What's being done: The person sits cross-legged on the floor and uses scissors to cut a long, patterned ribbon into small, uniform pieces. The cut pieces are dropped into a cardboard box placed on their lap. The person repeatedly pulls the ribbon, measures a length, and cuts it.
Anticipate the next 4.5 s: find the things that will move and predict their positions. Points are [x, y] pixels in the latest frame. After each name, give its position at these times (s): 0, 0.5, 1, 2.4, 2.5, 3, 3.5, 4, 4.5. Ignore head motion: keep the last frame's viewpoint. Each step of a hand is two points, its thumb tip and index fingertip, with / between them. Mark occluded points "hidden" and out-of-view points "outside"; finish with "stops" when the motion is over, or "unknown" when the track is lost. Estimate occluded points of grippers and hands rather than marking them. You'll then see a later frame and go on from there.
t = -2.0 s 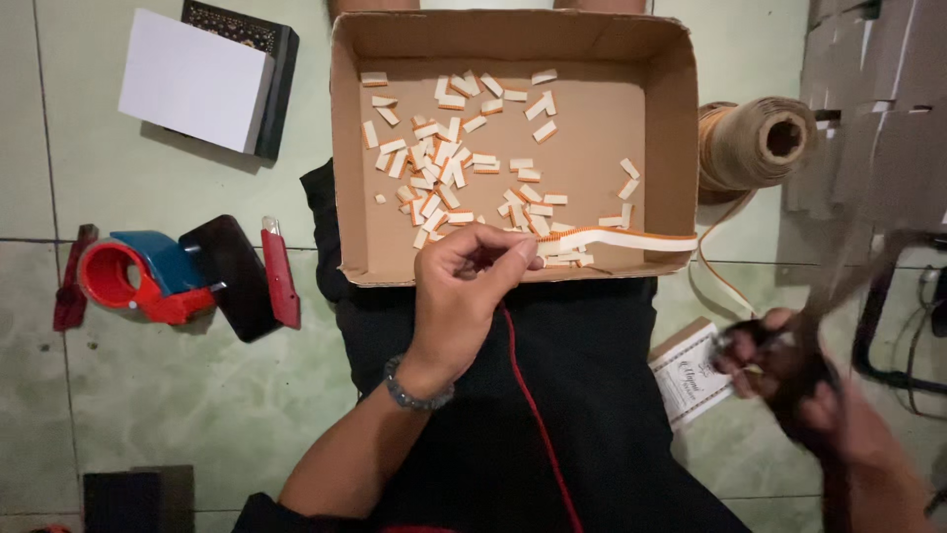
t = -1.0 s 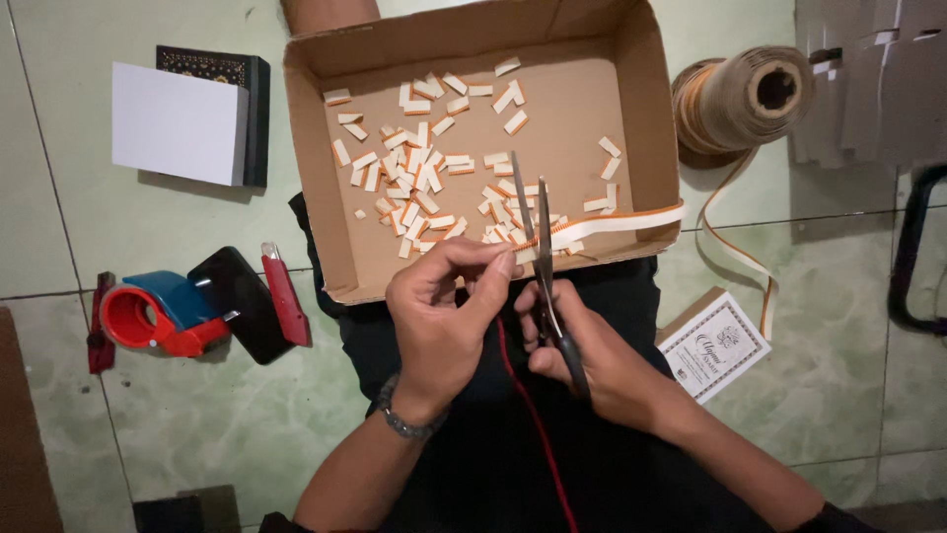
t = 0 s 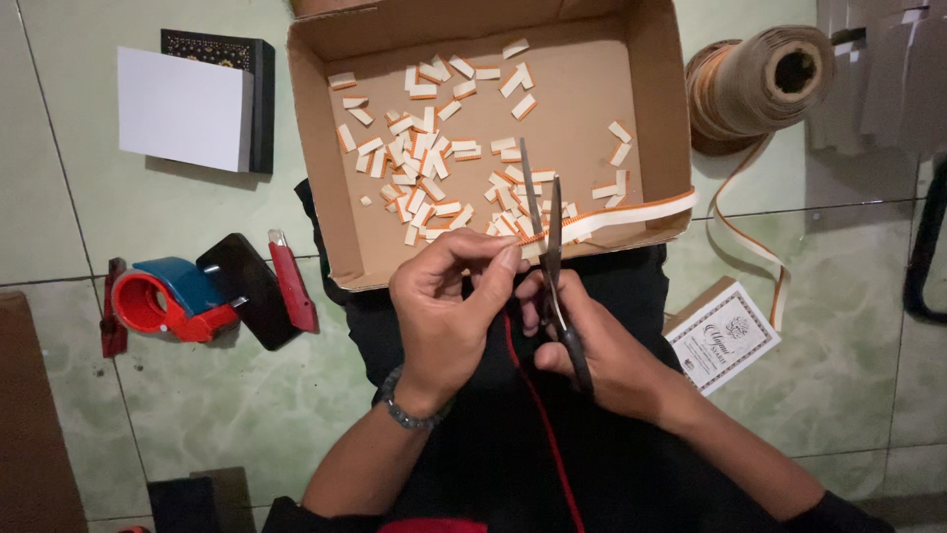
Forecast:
black-handled scissors: [549, 269] [550, 272] [541, 262] [578, 160] [575, 170] [566, 195] [564, 225] [633, 169] [605, 218]
long white and orange ribbon: [621, 215] [619, 215] [613, 210] [621, 189] [621, 189] [608, 209] [597, 231] [584, 258] [564, 271]
left hand: [514, 255]/[514, 245] [517, 254]/[514, 245] [509, 246]/[507, 241] [492, 245]/[479, 227] [489, 243]/[481, 237] [467, 247]/[479, 239] [453, 244]/[458, 235] [513, 273]/[512, 253] [527, 271]/[526, 269]
right hand: [531, 354]/[519, 296] [537, 358]/[522, 296] [525, 342]/[522, 293] [614, 212]/[607, 160] [620, 225]/[608, 163] [617, 234]/[597, 192] [605, 260]/[585, 228] [604, 241]/[600, 206] [584, 278]/[586, 226]

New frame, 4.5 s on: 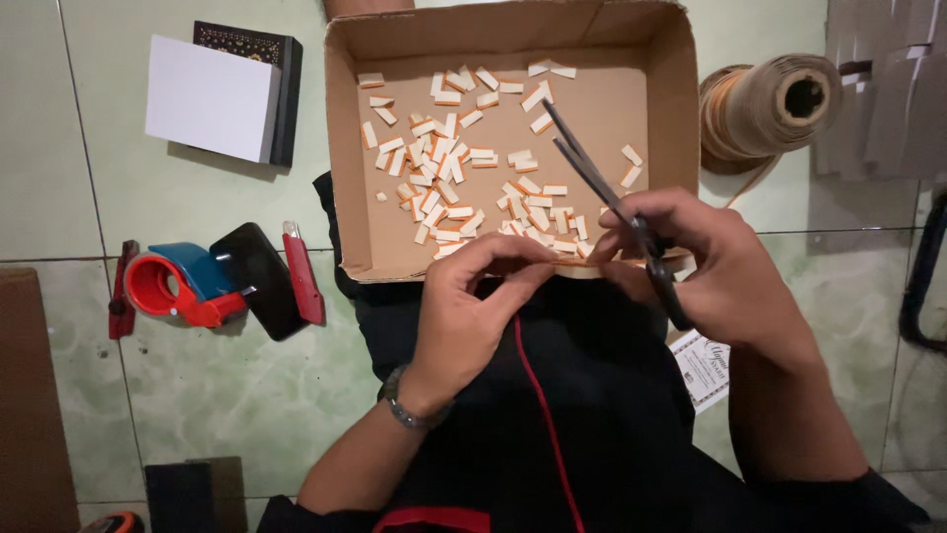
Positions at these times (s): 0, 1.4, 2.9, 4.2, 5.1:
black-handled scissors: [627, 219] [659, 167] [757, 129] [694, 153] [742, 170]
shallow cardboard box of ribbon pieces: [512, 141] [512, 141] [543, 101] [523, 129] [508, 138]
long white and orange ribbon: [584, 268] [597, 262] [656, 525] [712, 408] [562, 405]
left hand: [548, 266]/[549, 265] [549, 263]/[552, 262] [439, 529]/[450, 518] [544, 268]/[544, 250] [493, 296]/[498, 281]
right hand: [604, 277]/[609, 226] [643, 222]/[646, 173] [735, 178]/[738, 143] [674, 193]/[680, 162] [732, 166]/[718, 162]

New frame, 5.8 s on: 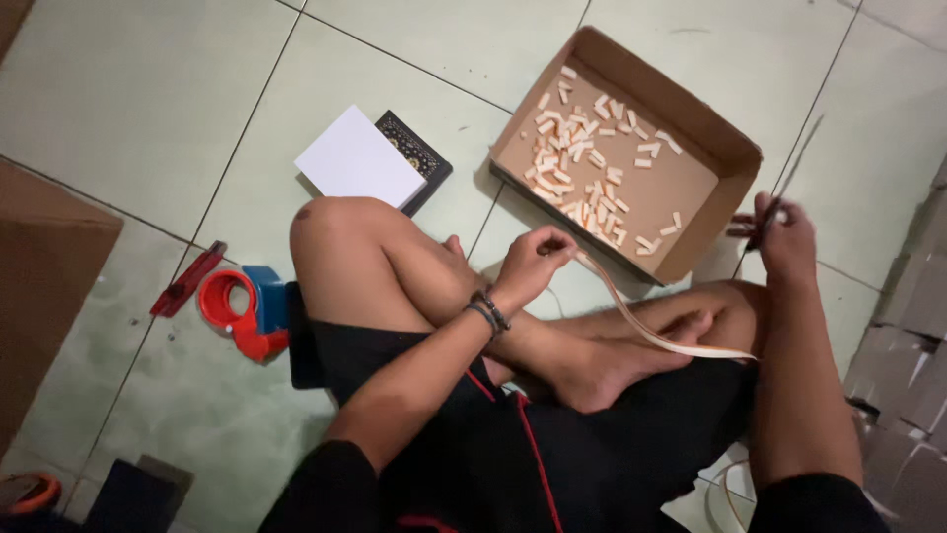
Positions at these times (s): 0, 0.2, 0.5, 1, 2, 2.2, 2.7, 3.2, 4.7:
black-handled scissors: [774, 204] [795, 187] [652, 245] [623, 232] [649, 233] [651, 216] [647, 187] [577, 199] [581, 197]
shallow cardboard box of ribbon pieces: [624, 155] [624, 155] [624, 155] [624, 155] [602, 176] [599, 157] [595, 134] [581, 171] [581, 171]
long white and orange ribbon: [644, 332] [681, 354] [674, 391] [670, 375] [673, 388] [631, 377] [573, 324] [537, 325] [536, 312]
left hand: [573, 249]/[574, 251] [610, 264]/[612, 262] [617, 289]/[617, 280] [599, 273]/[590, 263] [557, 262]/[550, 258] [561, 250]/[577, 231] [562, 234]/[577, 210] [534, 223]/[552, 205] [541, 210]/[547, 203]
right hand: [760, 196]/[758, 201] [725, 226]/[751, 203] [625, 293]/[635, 253] [614, 274]/[617, 239] [631, 268]/[643, 233] [616, 251]/[639, 217] [612, 211]/[640, 190] [553, 226]/[573, 195] [547, 221]/[568, 194]

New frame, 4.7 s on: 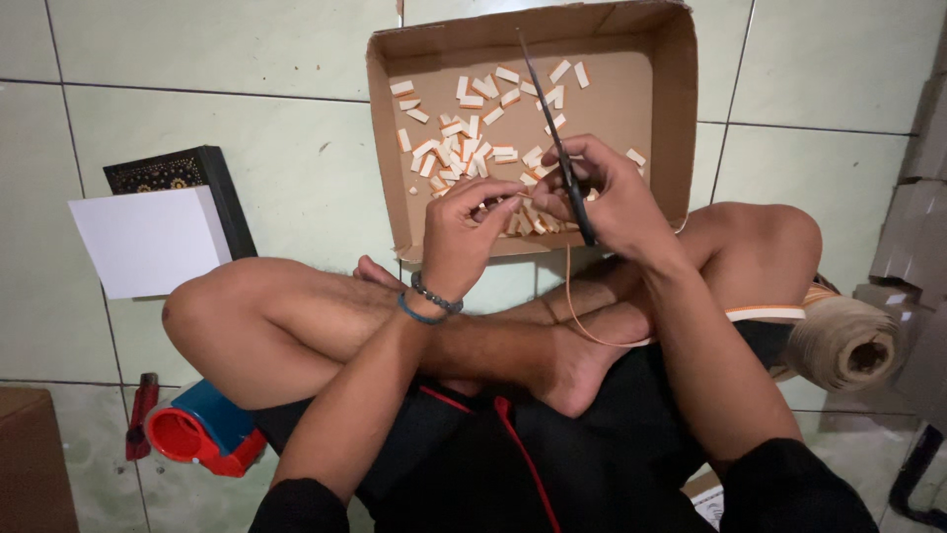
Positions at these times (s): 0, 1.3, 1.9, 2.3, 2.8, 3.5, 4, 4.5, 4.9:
black-handled scissors: [562, 160] [550, 159] [548, 159] [542, 163] [702, 184] [537, 270] [531, 254] stops
long white and orange ribbon: [584, 332] [592, 329] [589, 327] [589, 329] [596, 297] [626, 293] stops
left hand: [519, 199]/[525, 186] [523, 198]/[524, 185] [516, 192]/[518, 187] [524, 198]/[524, 185] [505, 191]/[505, 186] [510, 216]/[505, 199] [509, 214]/[507, 200] stops
right hand: [534, 210]/[542, 164] [528, 207]/[536, 158] [526, 206]/[536, 158] [530, 206]/[537, 163] [685, 246]/[648, 192] [523, 312]/[518, 284] [515, 297]/[508, 271] [511, 296]/[500, 264] [510, 292]/[505, 263]

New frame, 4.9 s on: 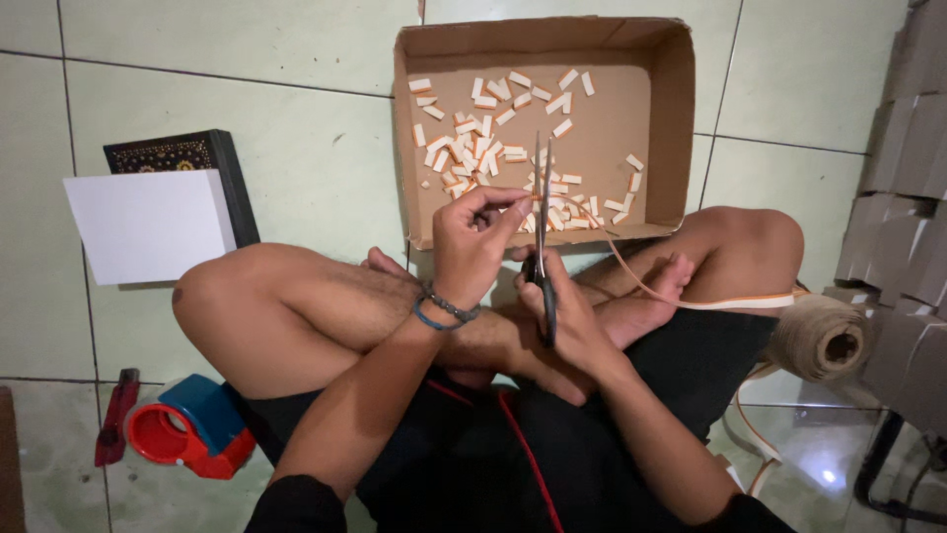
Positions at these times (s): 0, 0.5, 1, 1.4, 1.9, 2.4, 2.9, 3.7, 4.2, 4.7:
black-handled scissors: [540, 244] [538, 248] [596, 341] [587, 375] stops
long white and orange ribbon: [636, 280] [637, 281] [648, 271] [648, 271] [689, 279] [696, 286] stops
right hand: [524, 280]/[516, 254] [523, 282]/[512, 270] [594, 392]/[602, 344] [607, 427]/[612, 391] [585, 197]/[585, 182] [563, 198]/[560, 189] [554, 206]/[550, 194] [548, 211]/[545, 206] stops

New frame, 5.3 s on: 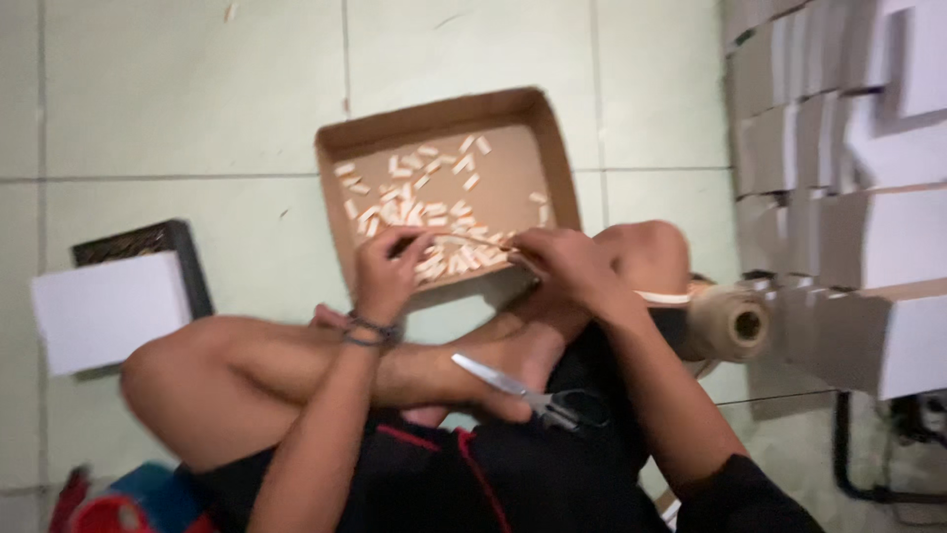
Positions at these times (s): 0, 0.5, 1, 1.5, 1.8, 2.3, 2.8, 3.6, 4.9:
black-handled scissors: [533, 398] [533, 398] [533, 398] [534, 397] [542, 377] [503, 336] [460, 282] [458, 277] [455, 272]
long white and orange ribbon: [481, 240] [688, 247] [603, 263] [565, 264] [566, 261] [574, 236] [512, 220] [517, 223] [521, 211]
left hand: [432, 236]/[430, 232] [396, 238]/[398, 234] [447, 263]/[448, 265] [444, 259]/[445, 261] [444, 259]/[443, 258] [432, 233]/[433, 241] [426, 235]/[427, 228] [433, 240]/[434, 234] [434, 241]/[433, 238]
right hand: [512, 258]/[509, 253] outside [562, 418]/[563, 391] [573, 443]/[552, 382] [584, 438]/[546, 371] [487, 386]/[488, 375] [444, 315]/[439, 304] [444, 307]/[441, 294] [439, 304]/[440, 298]

